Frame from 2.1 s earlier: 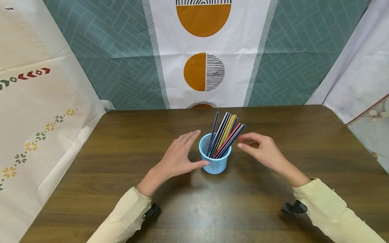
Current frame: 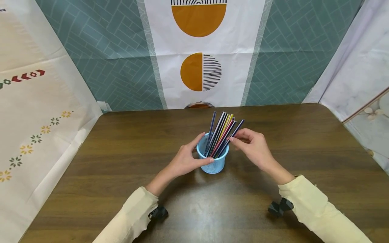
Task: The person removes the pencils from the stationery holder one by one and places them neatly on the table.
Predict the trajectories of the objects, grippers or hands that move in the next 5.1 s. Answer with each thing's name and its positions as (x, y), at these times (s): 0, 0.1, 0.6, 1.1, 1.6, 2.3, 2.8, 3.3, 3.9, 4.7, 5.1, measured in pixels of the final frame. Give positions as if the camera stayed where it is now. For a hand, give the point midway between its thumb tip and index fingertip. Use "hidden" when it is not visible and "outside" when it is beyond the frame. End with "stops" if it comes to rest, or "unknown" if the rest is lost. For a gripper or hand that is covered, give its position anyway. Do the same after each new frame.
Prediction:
dark blue striped pencil with white eraser: (229, 140) (229, 139) (233, 132) (230, 129) (229, 120) (240, 124) (243, 132) (241, 139) (241, 144) (237, 156) (236, 155)
right hand: (230, 139) (231, 137) (234, 130) (230, 124) (229, 112) (236, 112) (240, 119) (238, 127) (236, 129) (233, 141) (233, 142)

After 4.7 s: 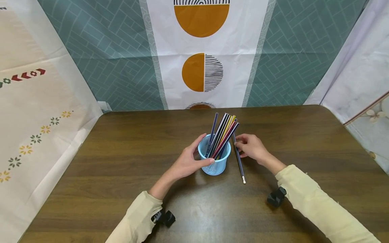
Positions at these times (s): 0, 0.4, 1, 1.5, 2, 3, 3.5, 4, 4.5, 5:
right hand: (234, 142) (234, 143) (234, 144) (235, 144) (237, 140) (232, 138) (228, 138) (227, 138) (230, 138) (230, 136)

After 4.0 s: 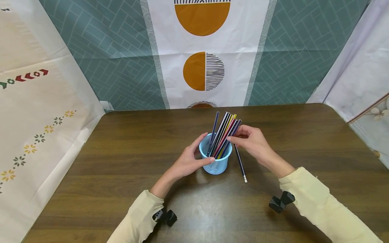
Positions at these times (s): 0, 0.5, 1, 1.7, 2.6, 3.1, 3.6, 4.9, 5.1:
dark blue striped pencil with white eraser: (228, 141) (229, 140) (230, 139) (232, 132) (241, 122) (244, 128) (245, 135) (250, 146) (250, 148)
right hand: (228, 137) (231, 137) (232, 135) (233, 126) (240, 111) (241, 114) (240, 119) (242, 129) (242, 131)

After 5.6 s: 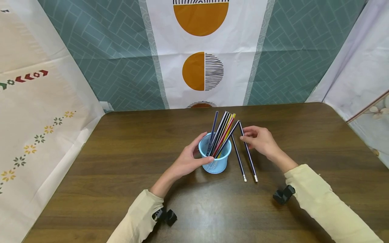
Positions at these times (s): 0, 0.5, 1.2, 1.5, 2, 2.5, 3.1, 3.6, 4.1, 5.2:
right hand: (241, 135) (241, 137) (239, 141) (239, 141) (239, 141) (240, 140) (241, 136) (237, 135) (231, 137) (227, 138)

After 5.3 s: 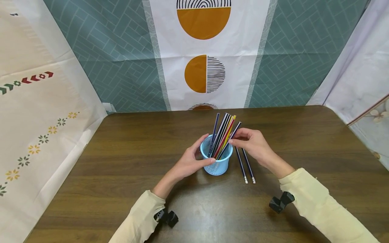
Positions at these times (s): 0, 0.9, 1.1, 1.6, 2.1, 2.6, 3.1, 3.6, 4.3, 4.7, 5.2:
dark blue striped pencil with white eraser: (229, 141) (231, 137) (231, 135) (232, 130) (233, 123) (236, 119) (238, 127) (242, 135) (246, 141) (247, 147) (250, 151)
right hand: (229, 140) (230, 133) (231, 130) (231, 122) (232, 114) (234, 110) (234, 116) (238, 122) (240, 128) (241, 132) (243, 138)

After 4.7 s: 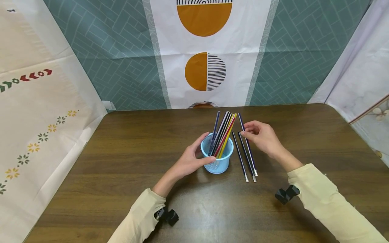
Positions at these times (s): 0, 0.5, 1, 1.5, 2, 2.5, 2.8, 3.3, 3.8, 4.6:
dark blue striped pencil with white eraser: (248, 145) (251, 150) (252, 153) (253, 155) stops
right hand: (242, 130) (244, 136) (246, 140) (247, 142) (247, 143) (247, 143) (247, 143) (248, 141) (249, 136) (233, 132)

